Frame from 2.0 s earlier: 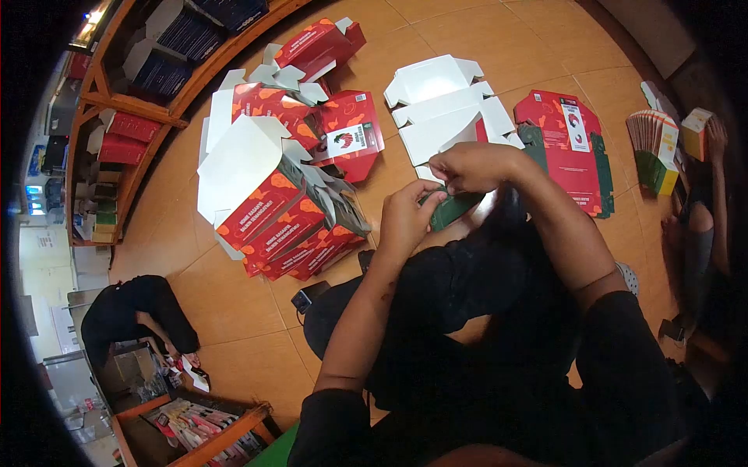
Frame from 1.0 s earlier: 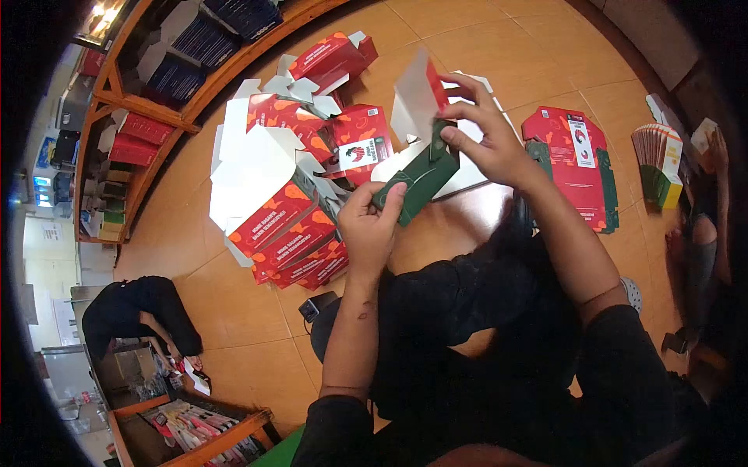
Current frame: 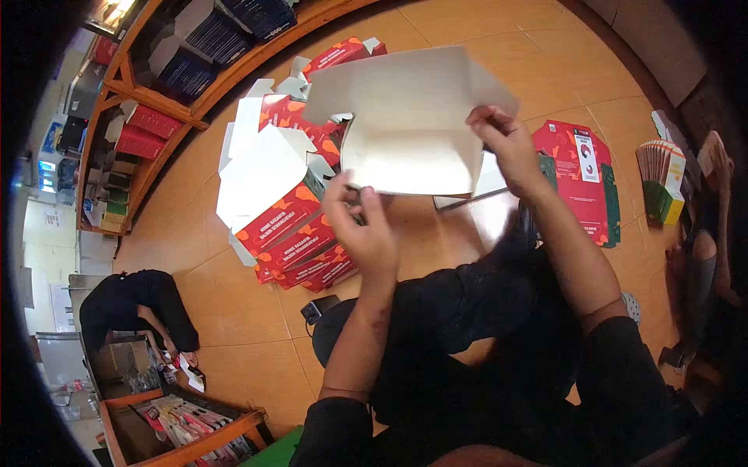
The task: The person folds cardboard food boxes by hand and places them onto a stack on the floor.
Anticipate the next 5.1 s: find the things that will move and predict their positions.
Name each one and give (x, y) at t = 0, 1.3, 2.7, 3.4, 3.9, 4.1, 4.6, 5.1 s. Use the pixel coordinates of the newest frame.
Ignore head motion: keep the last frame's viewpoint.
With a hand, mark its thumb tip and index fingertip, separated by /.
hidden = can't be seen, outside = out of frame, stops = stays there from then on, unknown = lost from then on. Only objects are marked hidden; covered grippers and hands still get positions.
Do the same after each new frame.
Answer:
red and green cardboard food box: (411, 134) (258, 192) stops
red and green cardboard food box: (492, 175) (492, 175) (425, 139) (468, 208) (455, 199) (463, 198) (446, 217) (460, 185)
left hand: (378, 186)/(362, 169) (364, 197)/(388, 194) (410, 193)/(381, 161) (446, 205)/(455, 213) (425, 196)/(433, 205) (426, 197)/(435, 205) (432, 201)/(435, 209) (380, 213)/(379, 197)
right hand: (475, 127)/(469, 126) (330, 108)/(339, 110) (465, 150)/(460, 146) (458, 158)/(459, 150) (459, 137)/(457, 142) (461, 129)/(458, 132) (441, 198)/(440, 188) (482, 130)/(487, 140)

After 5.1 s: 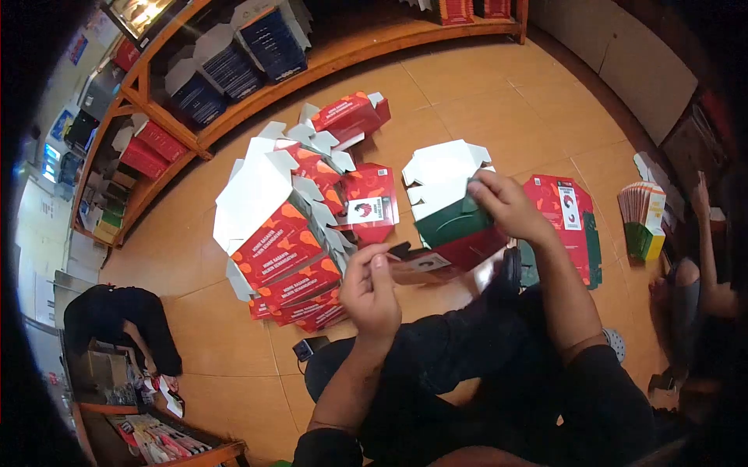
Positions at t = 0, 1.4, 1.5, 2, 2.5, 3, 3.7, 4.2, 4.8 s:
red and green cardboard food box: (450, 237) (466, 272) (467, 276) (477, 280) (471, 273) (459, 215) (419, 234) (419, 237) (427, 236)
left hand: (381, 258)/(381, 245) (460, 265)/(463, 260) (467, 271)/(469, 267) (478, 275)/(481, 276) (462, 249)/(466, 250) (367, 250)/(364, 232) (409, 236)/(398, 234) (409, 238)/(409, 239) (422, 244)/(424, 253)
right hand: (471, 189)/(476, 197) (461, 236)/(465, 234) (461, 237)/(465, 232) (466, 231)/(473, 229) (468, 241)/(468, 234) (477, 190)/(482, 196) (442, 226)/(447, 227) (442, 234)/(448, 233) (433, 242)/(432, 233)

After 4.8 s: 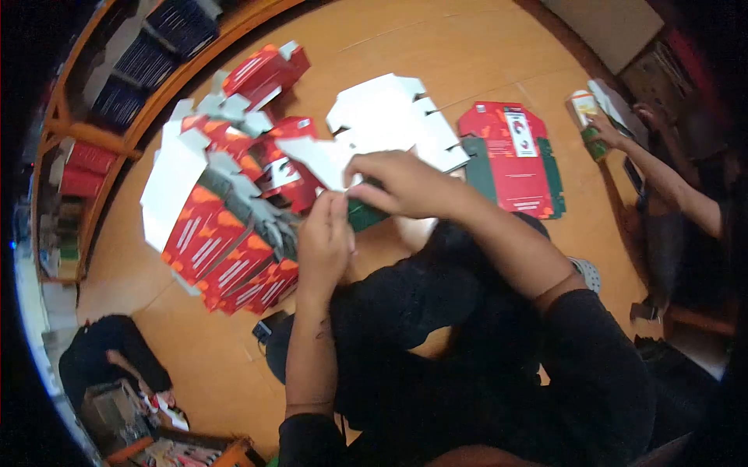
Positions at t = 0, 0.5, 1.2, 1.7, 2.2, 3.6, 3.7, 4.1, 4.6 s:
red and green cardboard food box: (351, 187) (407, 222) (392, 195) (395, 204) (384, 194) (333, 169) (332, 169) (319, 151) (340, 206)
left hand: (343, 198)/(350, 208) (356, 209)/(340, 182) (348, 200)/(351, 204) (371, 206)/(365, 202) (373, 207)/(372, 223) (338, 208)/(330, 218) (337, 207)/(328, 216) (344, 207)/(332, 206) (273, 194)/(277, 174)
right hand: (355, 194)/(353, 183) (402, 220)/(400, 207) (400, 191)/(405, 189) (391, 207)/(399, 203) (376, 166)/(376, 158) (358, 170)/(352, 159) (356, 167)/(352, 157) (356, 163)/(350, 146) (385, 132)/(386, 126)

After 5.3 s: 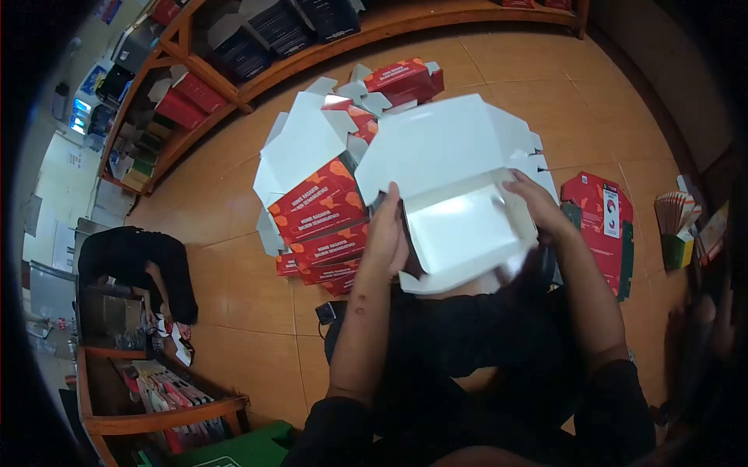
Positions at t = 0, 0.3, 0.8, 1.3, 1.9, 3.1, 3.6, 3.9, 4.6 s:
red and green cardboard food box: (458, 204) (480, 154) (489, 144) (486, 176) (465, 174) (293, 129) (292, 167) stops
red and green cardboard food box: (540, 175) (540, 175) (540, 175) (540, 175) (540, 175) (540, 175) (540, 175) (540, 175) (477, 147)
left hand: (387, 183)/(409, 178) (364, 185)/(379, 175) (422, 213)/(411, 186) (428, 213)/(423, 195) (409, 191)/(415, 185) (404, 193)/(429, 191) (410, 196)/(428, 195) (403, 195)/(418, 195) (425, 194)/(409, 178)
right hand: (504, 186)/(495, 177) (528, 167)/(523, 158) (527, 168)/(528, 148) (529, 163)/(531, 148) (522, 172)/(515, 162) (311, 90)/(326, 98) (484, 236)/(475, 212) (485, 242)/(475, 220) (499, 154)/(501, 152)

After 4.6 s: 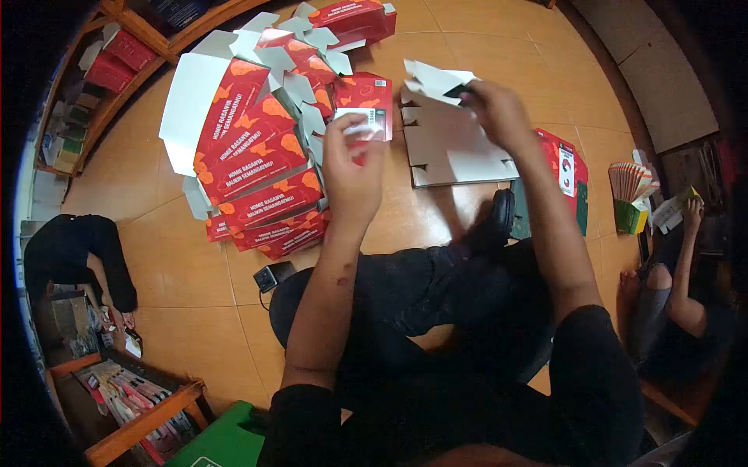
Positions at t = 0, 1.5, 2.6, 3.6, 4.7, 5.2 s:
red and green cardboard food box: (442, 88) (452, 211) (449, 211) (452, 142) (455, 142) (463, 149)
left hand: (382, 135)/(362, 117) (448, 192)/(452, 207) (443, 181)/(451, 184) (409, 150)/(401, 128) (432, 171)/(421, 148) (426, 188)/(418, 142)
right hand: (466, 97)/(467, 96) (458, 165)/(459, 159) (449, 182)/(447, 173) (477, 139)/(477, 142) (466, 156)/(471, 153) (490, 157)/(489, 147)

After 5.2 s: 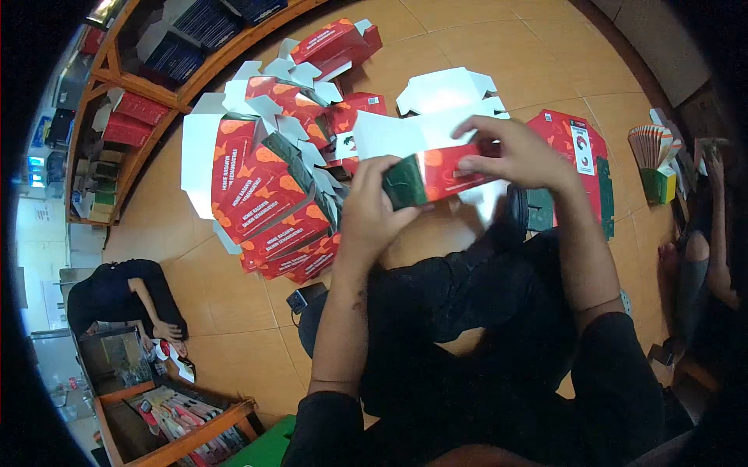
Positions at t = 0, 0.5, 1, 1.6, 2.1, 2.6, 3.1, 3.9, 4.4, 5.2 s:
red and green cardboard food box: (427, 161) (449, 212) (458, 176) (467, 182) (466, 192) (449, 170) (428, 149) (402, 122) (416, 164) (199, 96)
left hand: (414, 202)/(393, 161) (456, 232)/(435, 166) (427, 190)/(434, 188) (427, 190)/(430, 188) (446, 201)/(433, 188) (425, 180)/(422, 194) (396, 171)/(394, 184) (358, 175)/(336, 161) (370, 167)/(379, 159) (322, 182)/(346, 168)
right hand: (467, 159)/(468, 148) (449, 204)/(452, 198) (466, 193)/(463, 181) (476, 190)/(479, 183) (465, 201)/(468, 197) (505, 91)/(492, 86) (466, 110)/(466, 111) (470, 126)/(465, 120) (466, 108)/(449, 117) (217, 47)/(249, 55)

